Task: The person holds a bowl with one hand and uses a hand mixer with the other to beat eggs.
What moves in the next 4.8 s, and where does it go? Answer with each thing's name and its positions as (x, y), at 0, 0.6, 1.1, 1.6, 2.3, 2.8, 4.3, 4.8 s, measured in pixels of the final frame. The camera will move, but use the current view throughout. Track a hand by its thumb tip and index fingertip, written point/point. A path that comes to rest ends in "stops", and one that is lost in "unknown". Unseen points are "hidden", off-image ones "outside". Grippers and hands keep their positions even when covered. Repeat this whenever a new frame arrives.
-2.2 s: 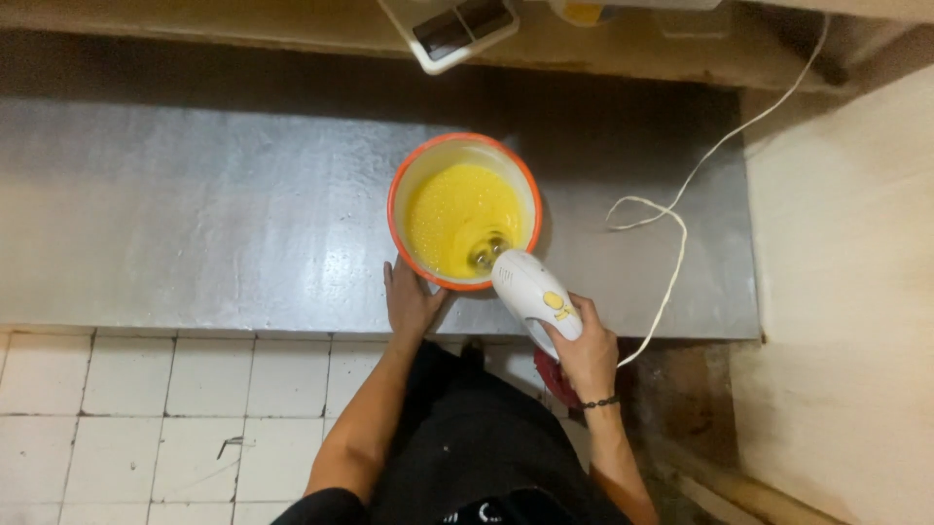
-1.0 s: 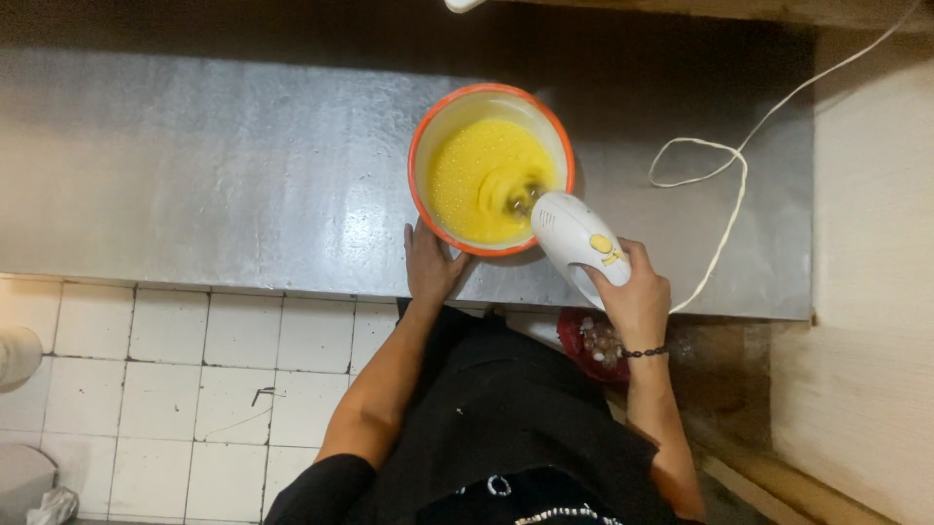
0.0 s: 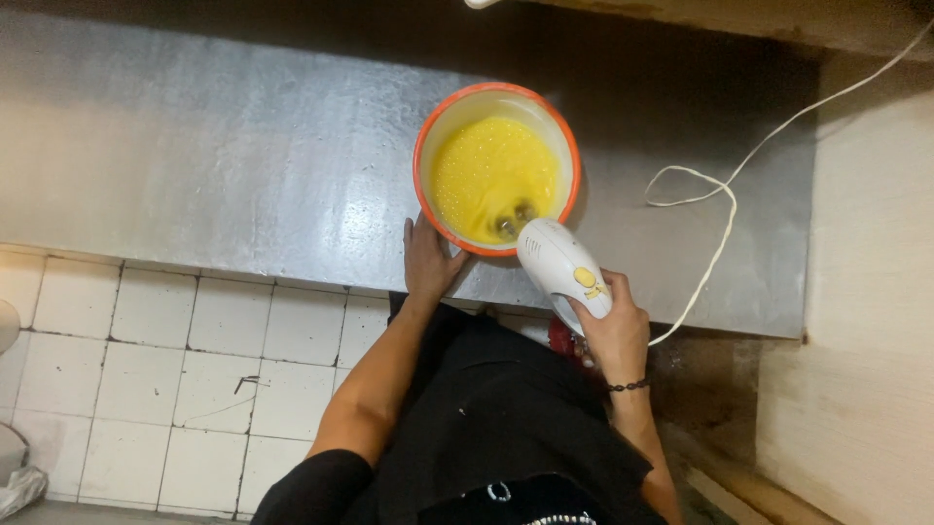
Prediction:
white electric hand mixer: (560, 268) (581, 243) (581, 251) (576, 263) (583, 239) (582, 252) stops
right hand: (569, 297)/(600, 275) (586, 264)/(619, 246) (585, 275)/(621, 260) (581, 286)/(616, 273) (586, 259)/(621, 248) (587, 273)/(621, 262) stops

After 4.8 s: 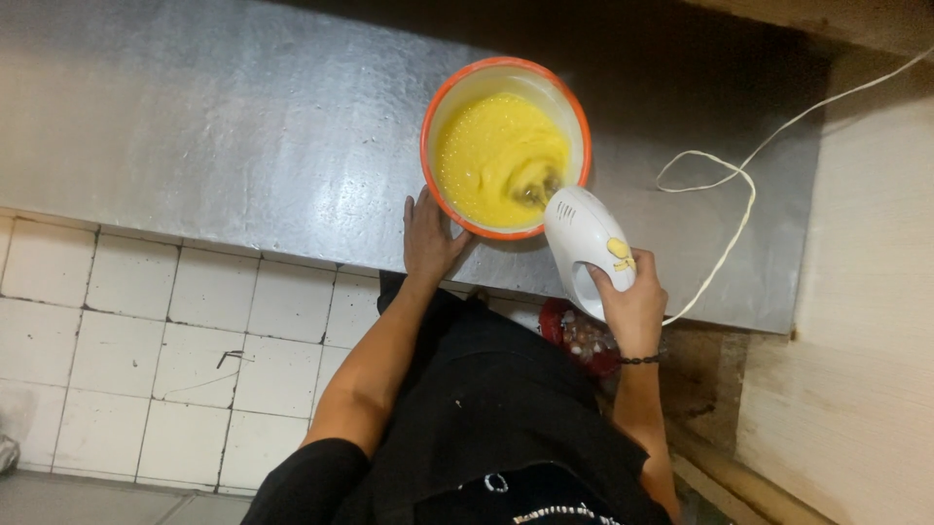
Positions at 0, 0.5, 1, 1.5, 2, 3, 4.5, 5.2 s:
white electric hand mixer: (587, 242) (583, 246) (581, 247) (579, 252) (570, 258) (569, 259) (572, 258) (562, 270)
right hand: (592, 265)/(626, 255) (589, 268)/(623, 258) (586, 269)/(621, 260) (584, 274)/(617, 263) (575, 282)/(608, 268) (574, 282)/(608, 267) (578, 285)/(613, 272) (575, 300)/(583, 289)

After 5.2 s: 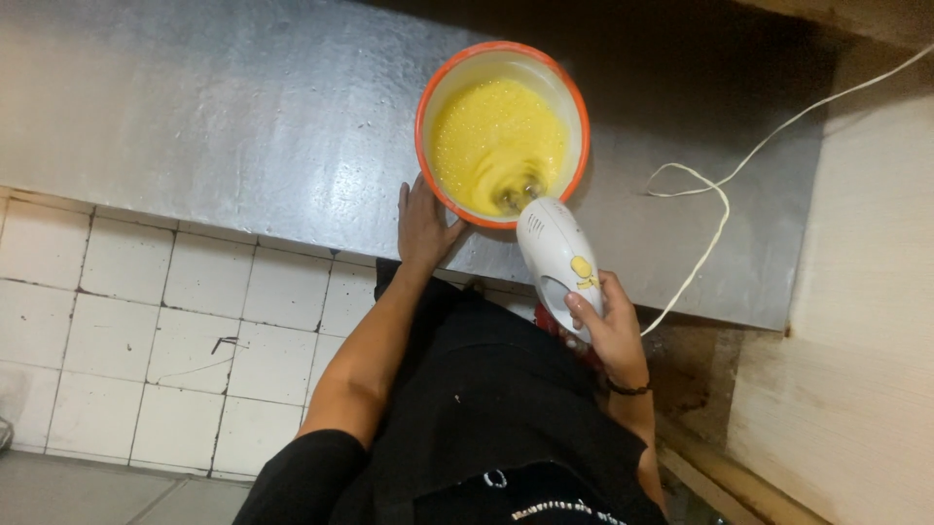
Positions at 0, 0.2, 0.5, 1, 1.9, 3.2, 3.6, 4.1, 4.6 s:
right hand: (570, 288)/(579, 278) (573, 284)/(583, 273) (585, 273)/(594, 262) (565, 275)/(599, 256) (565, 280)/(602, 255) (567, 281)/(604, 255) (567, 283)/(603, 259) (562, 277)/(594, 270) (544, 281)/(579, 277)

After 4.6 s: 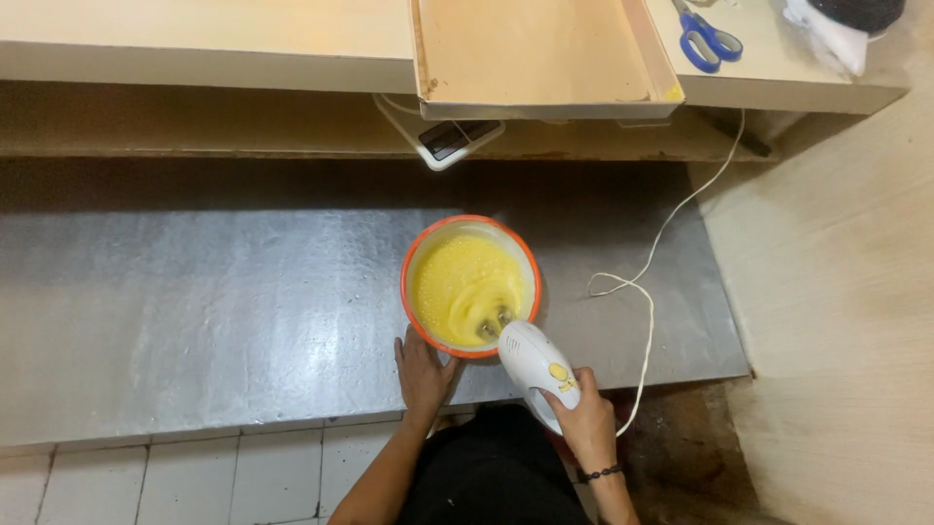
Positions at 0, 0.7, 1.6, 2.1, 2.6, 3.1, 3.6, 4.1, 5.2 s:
white electric hand mixer: (537, 367) (542, 365) (543, 368) (548, 355) (545, 358) (541, 367) (534, 372) (549, 353) (551, 351)
right hand: (543, 394)/(571, 382) (549, 390)/(575, 372) (547, 392)/(574, 377) (553, 377)/(581, 360) (549, 381)/(576, 363) (546, 388)/(573, 371) (542, 396)/(567, 376) (554, 370)/(581, 355) (554, 368)/(583, 359)

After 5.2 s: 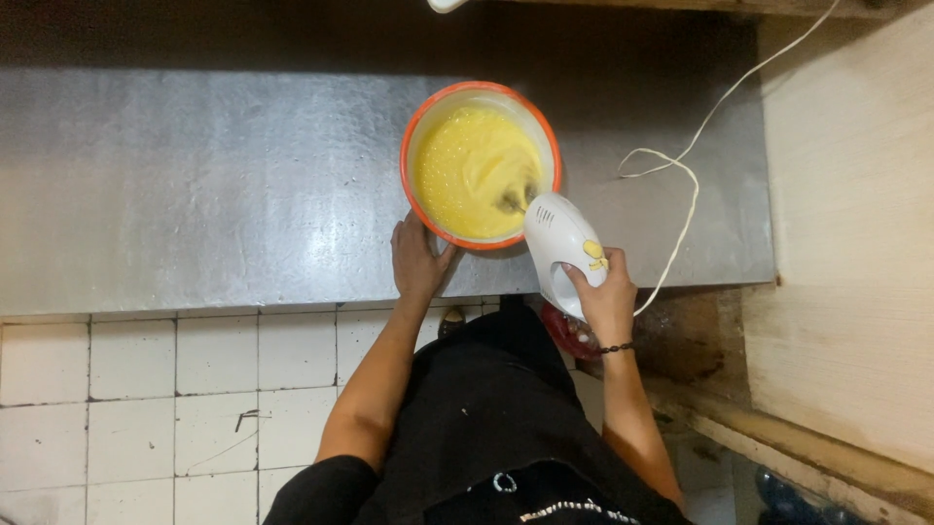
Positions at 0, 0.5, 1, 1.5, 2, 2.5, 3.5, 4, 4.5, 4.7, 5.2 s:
white electric hand mixer: (563, 245) (559, 256) (552, 263) (534, 263) (534, 258) (548, 259) (562, 230) (565, 239) (564, 252) (561, 257) (556, 263)
right hand: (565, 264)/(597, 255) (560, 276)/(592, 265) (554, 285)/(585, 273) (541, 294)/(568, 273) (545, 289)/(568, 264) (558, 290)/(584, 265) (562, 247)/(595, 238) (564, 255)/(598, 249) (565, 268)/(597, 262) (565, 272)/(595, 265) (558, 282)/(590, 274)

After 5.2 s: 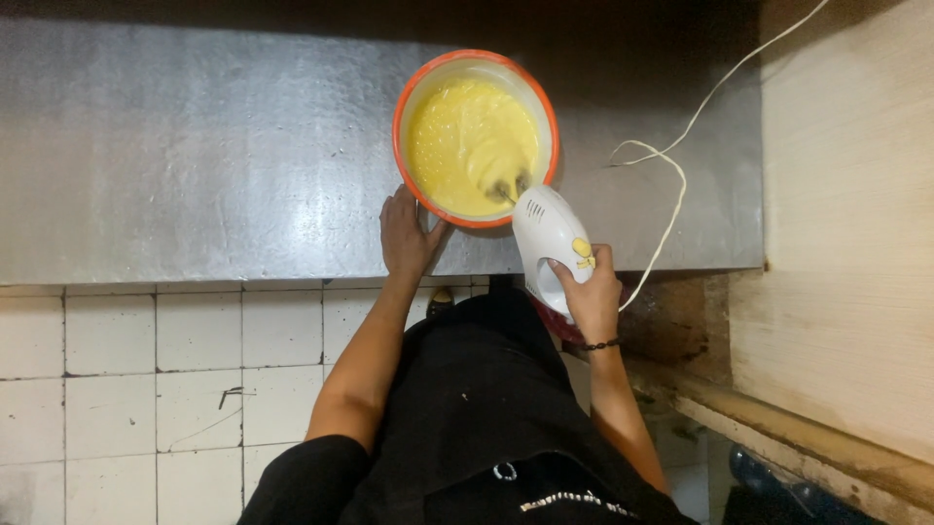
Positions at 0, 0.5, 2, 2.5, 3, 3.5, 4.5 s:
white electric hand mixer: (550, 241) (556, 227) (557, 223) (555, 230) stops
right hand: (551, 261)/(584, 254) (556, 244)/(590, 237) (557, 240)/(590, 234) (556, 250)/(589, 243) (554, 253)/(586, 245) (553, 252)/(586, 242) (549, 257)/(581, 249)

